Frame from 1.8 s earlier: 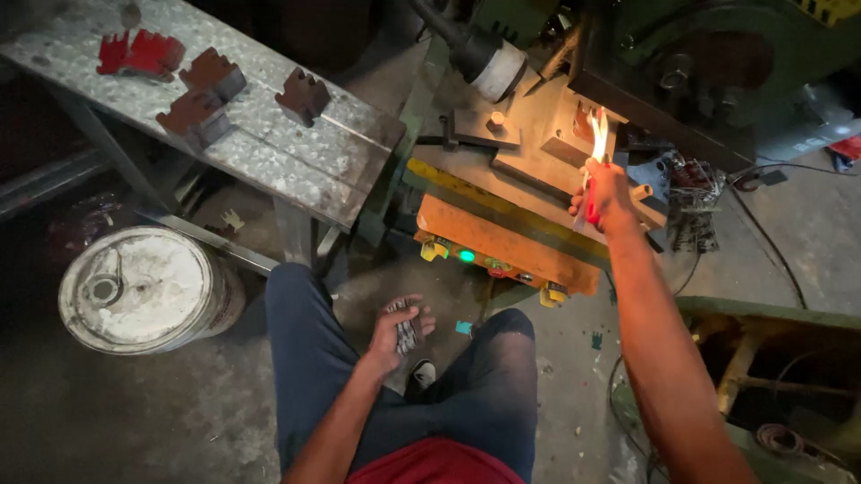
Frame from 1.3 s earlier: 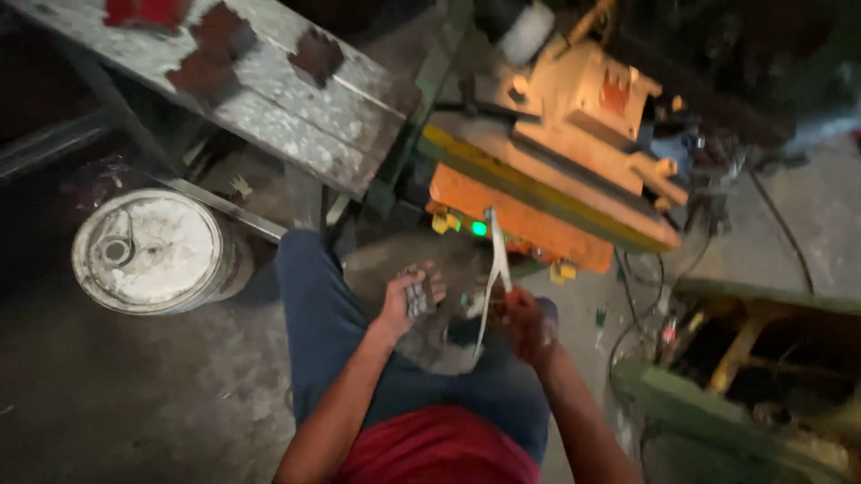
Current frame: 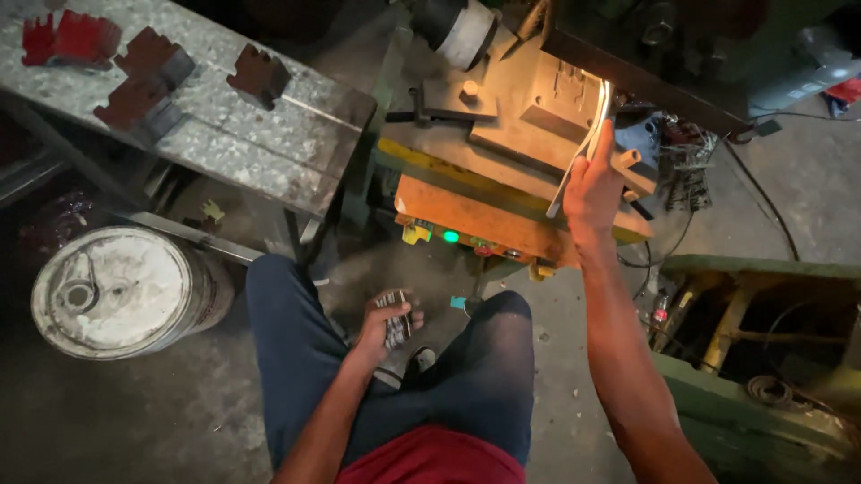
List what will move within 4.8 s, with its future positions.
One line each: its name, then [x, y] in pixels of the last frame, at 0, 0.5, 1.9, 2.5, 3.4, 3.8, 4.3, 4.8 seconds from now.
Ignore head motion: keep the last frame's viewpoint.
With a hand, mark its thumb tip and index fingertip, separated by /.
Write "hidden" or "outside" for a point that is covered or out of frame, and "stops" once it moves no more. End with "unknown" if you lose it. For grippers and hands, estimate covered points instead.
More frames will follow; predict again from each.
red-handled metal pliers: [589, 145] [580, 142] [586, 142] [588, 141] [533, 199] [492, 313] [502, 290] [496, 299]
right hand: [581, 163]/[605, 119] [565, 168]/[592, 131] [584, 161]/[586, 119] [587, 155]/[589, 119] [538, 223]/[547, 210] [499, 326]/[504, 337] [503, 318]/[513, 273] [501, 322]/[508, 276]

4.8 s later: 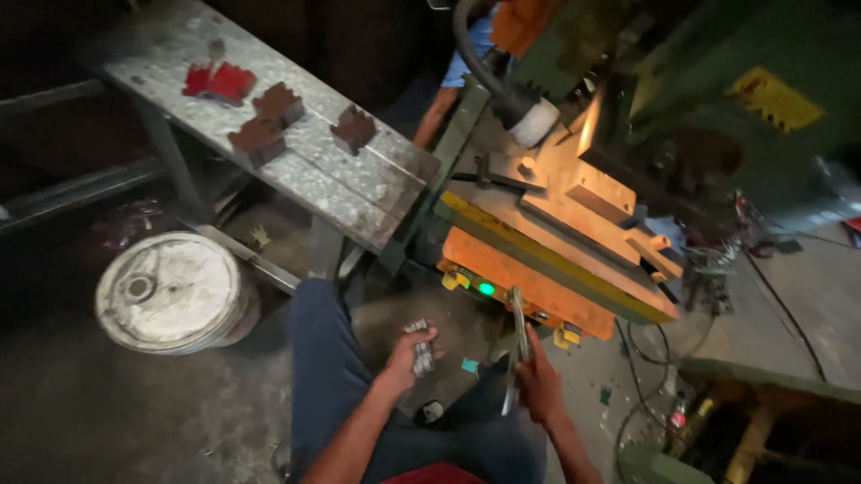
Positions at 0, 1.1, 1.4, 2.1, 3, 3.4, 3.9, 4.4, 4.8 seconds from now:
red-handled metal pliers: [518, 347] [606, 236] [529, 325] [470, 377] [610, 224] [606, 217] [602, 217] [597, 212] [591, 210]
thin reddish notched metal plate: hidden hidden hidden [439, 320] [613, 174] stops
left hand: [430, 333]/[432, 324] [438, 340]/[432, 336] [440, 311]/[420, 334] [426, 321]/[433, 305] [422, 323]/[427, 312] stops
right hand: [521, 370]/[531, 327] [602, 247]/[613, 213] [522, 364]/[530, 344] [482, 412]/[474, 380] [602, 238]/[616, 200] [600, 225]/[615, 188] [596, 223]/[615, 191] [575, 220]/[611, 191] [569, 217]/[605, 188]

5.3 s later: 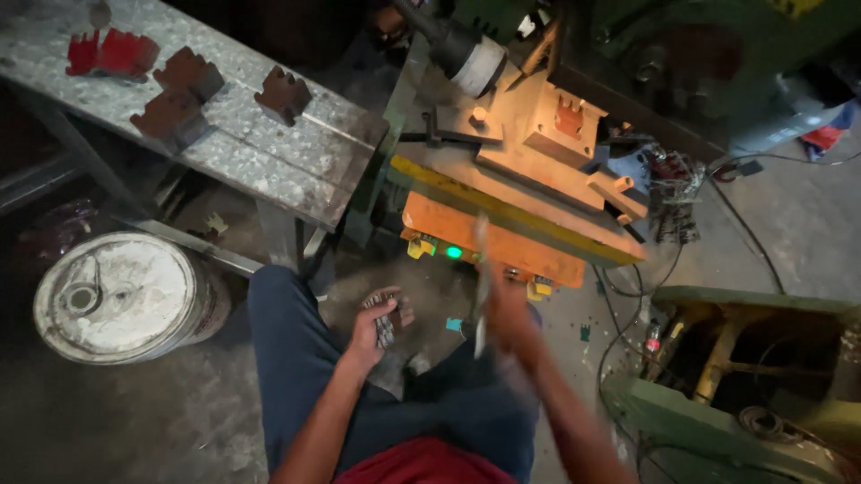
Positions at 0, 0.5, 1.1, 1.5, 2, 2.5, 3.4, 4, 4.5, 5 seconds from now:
red-handled metal pliers: [483, 282] [517, 278] [561, 189] [575, 165] [551, 167] [488, 317] [447, 355] [459, 352] [445, 296] [450, 300]
stack of thin notched metal plates: [383, 321] [388, 324] [381, 324] [382, 326] [384, 326] [401, 323] [397, 310] [401, 313] [417, 324] [412, 321]
left hand: [393, 301]/[396, 288] [401, 306]/[405, 292] [393, 306]/[395, 294] [393, 307]/[396, 295] [398, 307]/[400, 296] [404, 309]/[413, 290] [403, 302]/[409, 280] [411, 299]/[414, 281] [432, 312]/[429, 294] [420, 309]/[423, 294]
right hand: [495, 304]/[483, 263] [503, 296]/[522, 258] [554, 210]/[570, 170] [572, 184]/[586, 144] [549, 179]/[556, 146] [489, 355]/[485, 315] [460, 390]/[445, 350] [469, 380]/[459, 341] [431, 342]/[442, 307] [444, 342]/[451, 311]

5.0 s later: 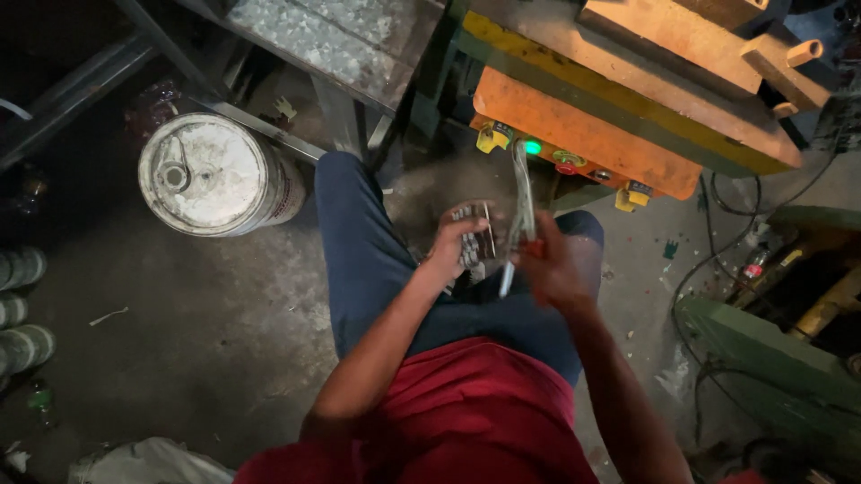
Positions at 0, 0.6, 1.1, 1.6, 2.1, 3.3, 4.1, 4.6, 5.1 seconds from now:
red-handled metal pliers: [521, 215] [606, 194] [720, 28] [708, 32] [601, 133] [729, 51] [622, 117] [470, 284] [634, 159]
stack of thin notched metal plates: [474, 234] [441, 214] [446, 227] [449, 228] [449, 227] [444, 232] [440, 230] [430, 231] [428, 227]
thin reddish notched metal plate: hidden [600, 110] outside outside outside hidden hidden hidden hidden
thin reddish notched metal plate: hidden hidden hidden hidden hidden hidden hidden [444, 210] [649, 60]
left hand: [484, 222]/[490, 205] [440, 192]/[446, 170] [455, 208]/[459, 191] [457, 208]/[461, 194] [456, 208]/[460, 195] [453, 212]/[457, 200] [454, 212]/[459, 201] [423, 203]/[435, 189] [429, 208]/[441, 193]
right hand: [507, 262]/[520, 227] [638, 189]/[612, 200] [700, 40]/[734, 5] [690, 40]/[725, 14] [590, 176]/[615, 146] [716, 79]/[761, 24] [613, 137]/[652, 97] [483, 313]/[480, 267] [620, 210]/[630, 183]

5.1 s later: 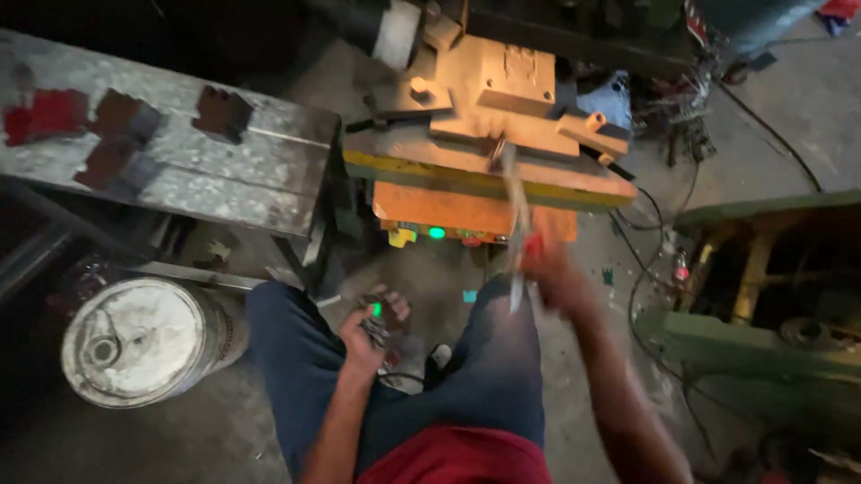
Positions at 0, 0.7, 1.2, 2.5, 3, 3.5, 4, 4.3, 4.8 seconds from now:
red-handled metal pliers: [519, 222] [530, 128] [534, 125] [440, 273] [545, 114] [530, 137] [495, 251] [544, 162] [566, 123]
stack of thin notched metal plates: [375, 323] [390, 325] [394, 326] [397, 314] stops
thin reddish notched metal plate: [500, 151] [534, 68] [535, 66] hidden hidden hidden hidden hidden hidden
left hand: [372, 305]/[380, 288] [391, 307]/[398, 290] [395, 308]/[401, 295] [410, 295]/[406, 285] [403, 306]/[400, 297] [409, 304]/[407, 296] [400, 302]/[402, 285] [398, 300]/[401, 283] [397, 307]/[401, 289]
right hand: [524, 264]/[524, 241] [510, 136]/[532, 123] [516, 142]/[537, 130] [440, 298]/[453, 258] [539, 134]/[549, 91] [529, 157]/[536, 117] [500, 288]/[500, 249] [536, 188]/[548, 175] [566, 133]/[561, 124]

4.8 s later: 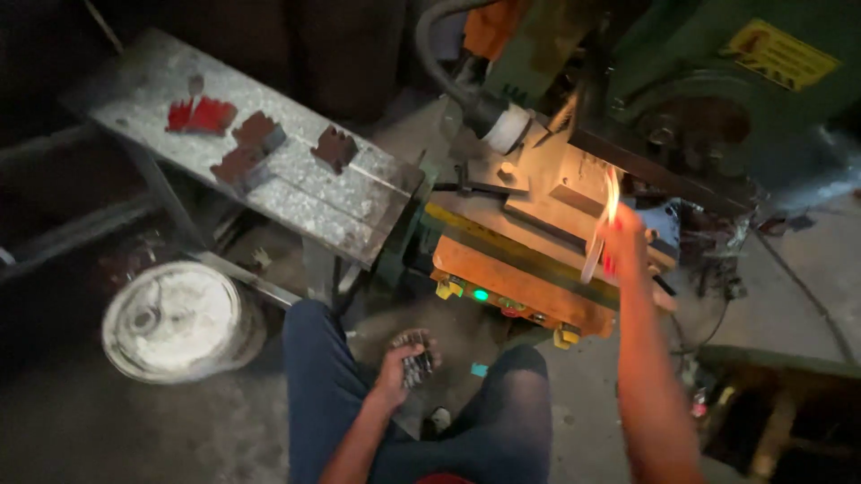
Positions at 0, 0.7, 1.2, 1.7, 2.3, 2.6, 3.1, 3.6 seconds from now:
red-handled metal pliers: [605, 222] [488, 382] [594, 210] [589, 212] [586, 212] [504, 292] [492, 367] [538, 303]
thin reddish notched metal plate: hidden [453, 310] [589, 157] [591, 160] [588, 162] [588, 162] [588, 162] hidden
left hand: [417, 348]/[423, 333] [410, 334]/[421, 312] [417, 337]/[420, 320] [418, 339]/[422, 323] [418, 338]/[423, 322] [419, 338]/[424, 323] [420, 335]/[425, 327] [418, 336]/[419, 330]
right hand: [604, 230]/[601, 222] [506, 415]/[493, 382] [584, 228]/[592, 210] [572, 217]/[589, 199] [574, 217]/[584, 210] [511, 321]/[512, 299] [493, 394]/[494, 343] [543, 340]/[546, 293]

